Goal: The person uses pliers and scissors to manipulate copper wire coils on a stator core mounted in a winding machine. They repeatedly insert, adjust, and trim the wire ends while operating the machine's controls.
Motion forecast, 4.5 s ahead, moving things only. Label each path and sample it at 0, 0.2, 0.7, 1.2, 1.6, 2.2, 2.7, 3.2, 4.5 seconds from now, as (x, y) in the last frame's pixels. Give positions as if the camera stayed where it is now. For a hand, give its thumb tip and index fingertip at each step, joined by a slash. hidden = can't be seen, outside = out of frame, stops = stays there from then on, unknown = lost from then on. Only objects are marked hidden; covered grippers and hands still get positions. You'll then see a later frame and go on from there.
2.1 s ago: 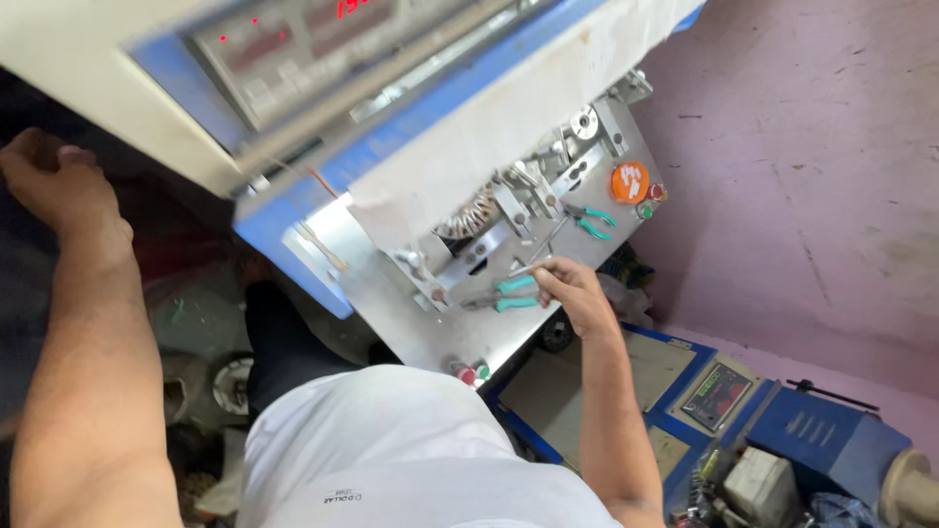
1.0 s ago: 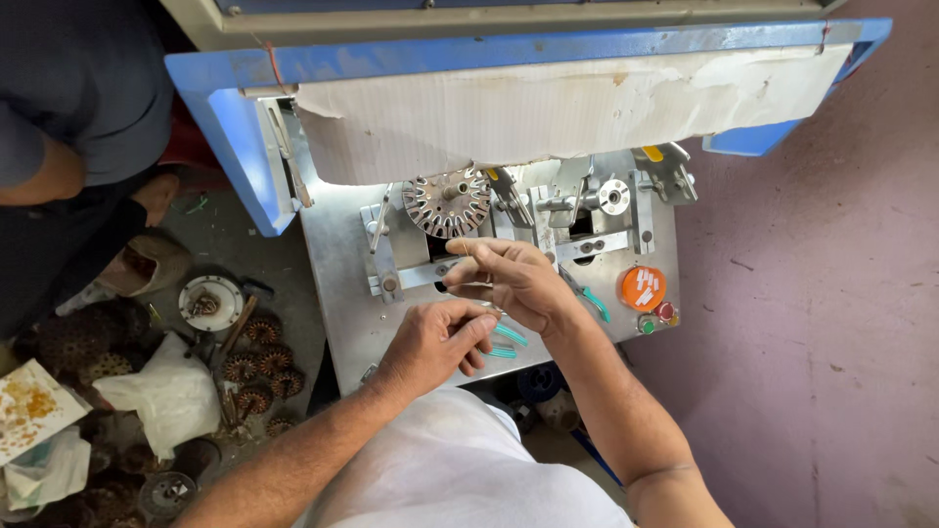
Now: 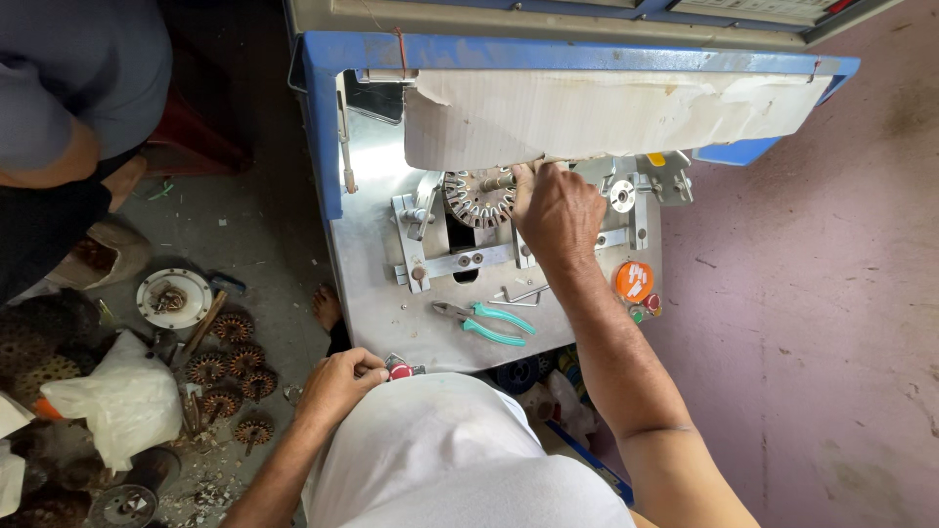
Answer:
right hand: (524, 170)/(536, 195) (516, 179)/(527, 204) (532, 180)/(535, 185) (507, 201)/(510, 199) (527, 185)/(526, 184) (506, 179)/(513, 180) (538, 244)/(538, 229) (557, 299)/(555, 288) (536, 302)/(532, 293)

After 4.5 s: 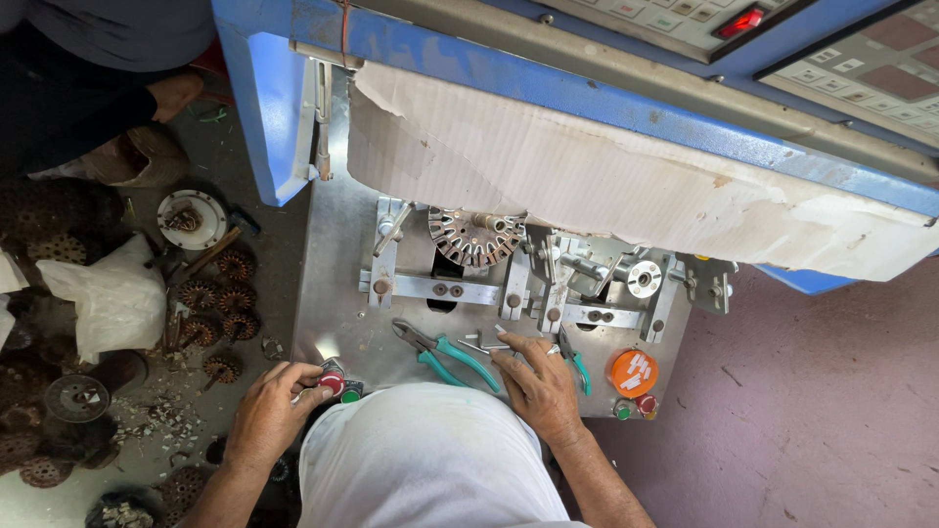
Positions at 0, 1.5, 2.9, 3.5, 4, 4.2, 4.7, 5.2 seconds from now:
round slotted stator core: (475, 233) (475, 233) (475, 233) (444, 251) (447, 258) (449, 262) (453, 272) (463, 274)
left hand: (331, 393)/(320, 378) (332, 394)/(320, 379) (368, 332)/(371, 316) (419, 266)/(426, 250) (416, 255)/(416, 240) (416, 256)/(415, 238) (414, 255)/(404, 237) (430, 276)/(424, 262)
right hand: (498, 366)/(496, 355) (497, 377)/(495, 365) (495, 304)/(515, 275) (498, 283)/(517, 243) (499, 287)/(508, 262) (498, 286)/(508, 260) (499, 288)/(510, 265) (508, 261)/(501, 208)

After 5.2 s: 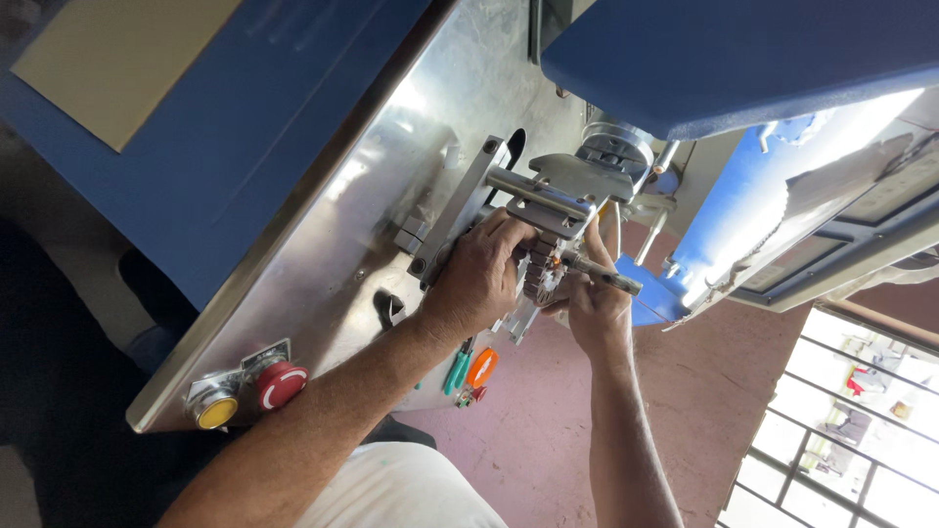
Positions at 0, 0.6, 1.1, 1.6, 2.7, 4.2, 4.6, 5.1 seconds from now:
round slotted stator core: (544, 264) (554, 263) (554, 258) (554, 263) (549, 264) (582, 269) stops
left hand: (507, 252)/(531, 238) (519, 280)/(528, 260) (514, 271)/(523, 260) (511, 278)/(513, 263) (510, 272)/(529, 260) (560, 307)/(554, 253) (680, 247)/(676, 203) (691, 302)/(663, 283)
right hand: (577, 266)/(596, 215) (574, 273)/(566, 257) (570, 274)/(560, 263) (572, 277)/(579, 242) (569, 278)/(586, 233) (539, 331)/(572, 293) (566, 365)/(576, 334) (671, 340)/(692, 319)

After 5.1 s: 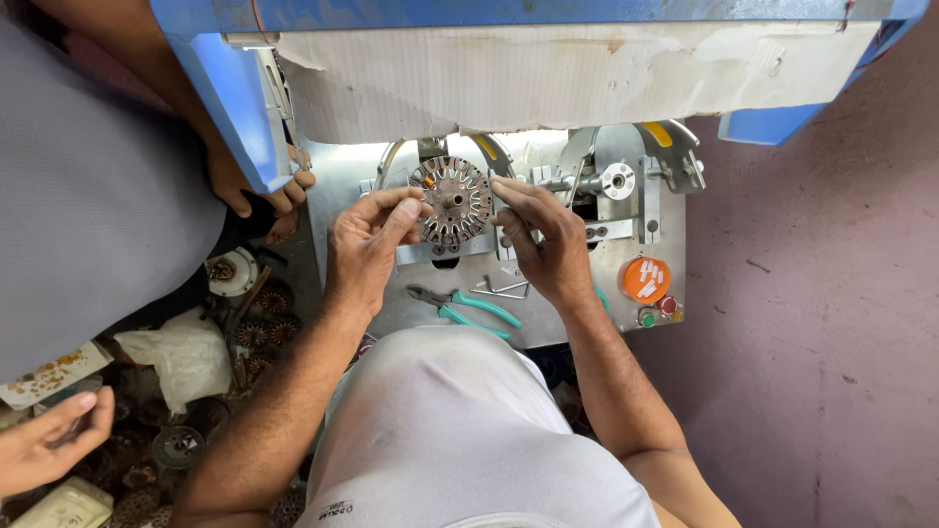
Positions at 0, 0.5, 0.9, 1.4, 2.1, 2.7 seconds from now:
left hand: (413, 203)/(421, 195) (455, 258)/(454, 250) (461, 325)/(470, 294) (424, 278)/(442, 271) (328, 144)/(324, 146) (351, 171)/(327, 148)
right hand: (502, 213)/(495, 185) (414, 186)/(420, 171) (469, 279)/(446, 258) (470, 322)/(449, 337) (501, 260)/(492, 236) (485, 338)/(488, 324)

